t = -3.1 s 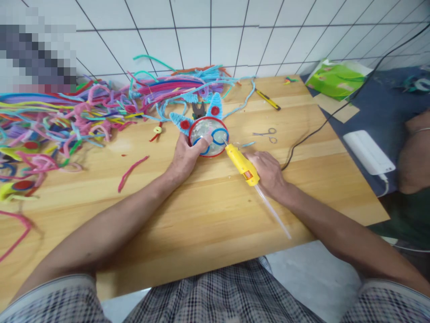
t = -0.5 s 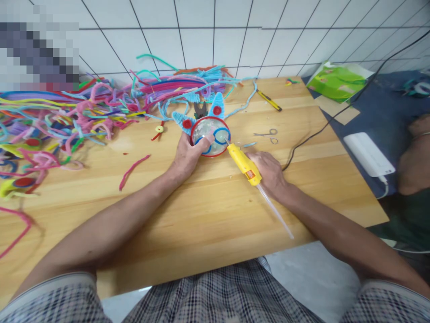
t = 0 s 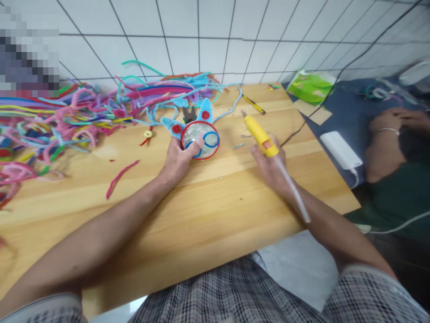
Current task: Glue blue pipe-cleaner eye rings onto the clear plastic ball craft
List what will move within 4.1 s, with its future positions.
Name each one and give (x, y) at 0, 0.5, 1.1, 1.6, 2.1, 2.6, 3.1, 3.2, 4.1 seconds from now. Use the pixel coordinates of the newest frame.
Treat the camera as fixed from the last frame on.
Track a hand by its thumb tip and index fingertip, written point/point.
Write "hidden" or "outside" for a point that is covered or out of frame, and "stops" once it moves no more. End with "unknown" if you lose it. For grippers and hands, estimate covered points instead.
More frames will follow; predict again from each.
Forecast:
yellow hot glue gun: (266, 142) (286, 128) (282, 133) stops
left hand: (203, 138)/(193, 131) (207, 143)/(198, 132) (208, 145)/(199, 133) stops

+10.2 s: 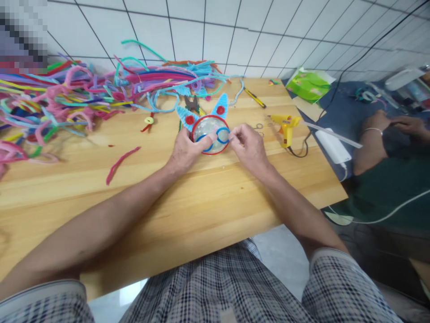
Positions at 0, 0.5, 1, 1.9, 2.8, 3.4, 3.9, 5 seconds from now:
left hand: (215, 135)/(204, 128) (216, 135)/(206, 128) (216, 135)/(205, 127) (205, 129)/(198, 125) (212, 127)/(200, 122) (213, 127)/(200, 120) (214, 128)/(200, 122) (214, 133)/(203, 124)
right hand: (227, 135)/(232, 141) (228, 135)/(232, 140) (233, 137)/(234, 138) (238, 123)/(243, 139) (226, 148)/(228, 142) (228, 157)/(228, 160) (223, 152)/(223, 156) (262, 106)/(258, 109)

